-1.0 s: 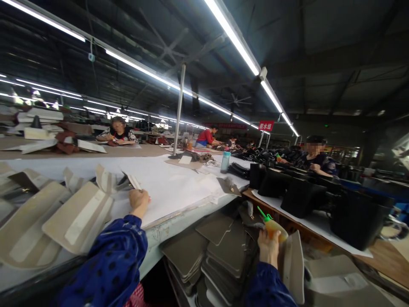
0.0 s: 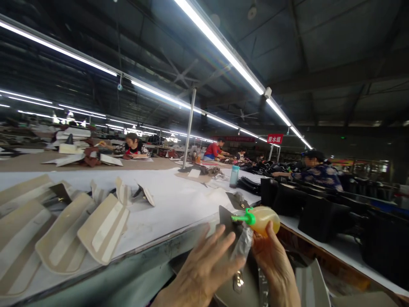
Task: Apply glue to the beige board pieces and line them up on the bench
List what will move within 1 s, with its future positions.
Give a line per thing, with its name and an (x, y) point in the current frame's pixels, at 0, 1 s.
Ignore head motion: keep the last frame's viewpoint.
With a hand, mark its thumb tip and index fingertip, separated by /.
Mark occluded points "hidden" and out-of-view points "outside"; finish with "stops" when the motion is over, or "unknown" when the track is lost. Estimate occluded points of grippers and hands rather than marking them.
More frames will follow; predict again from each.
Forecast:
beige board piece with dark backing: (238, 256) (219, 254)
left hand: (218, 270)/(241, 259) (198, 233)/(207, 226)
right hand: (264, 221)/(255, 216) (272, 215)/(251, 211)

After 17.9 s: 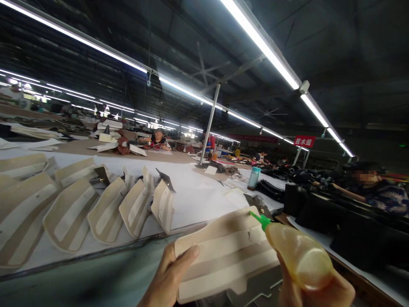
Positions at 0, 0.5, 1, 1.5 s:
yellow glue bottle with green nozzle: (298, 254) (292, 259) (305, 266) (315, 266)
left hand: (197, 243)/(196, 234) (198, 245)/(199, 228) (202, 249)/(205, 236) (198, 246)/(200, 231)
right hand: (276, 258)/(314, 267) (279, 254)/(307, 261) (292, 264)/(316, 269) (295, 251)/(331, 270)

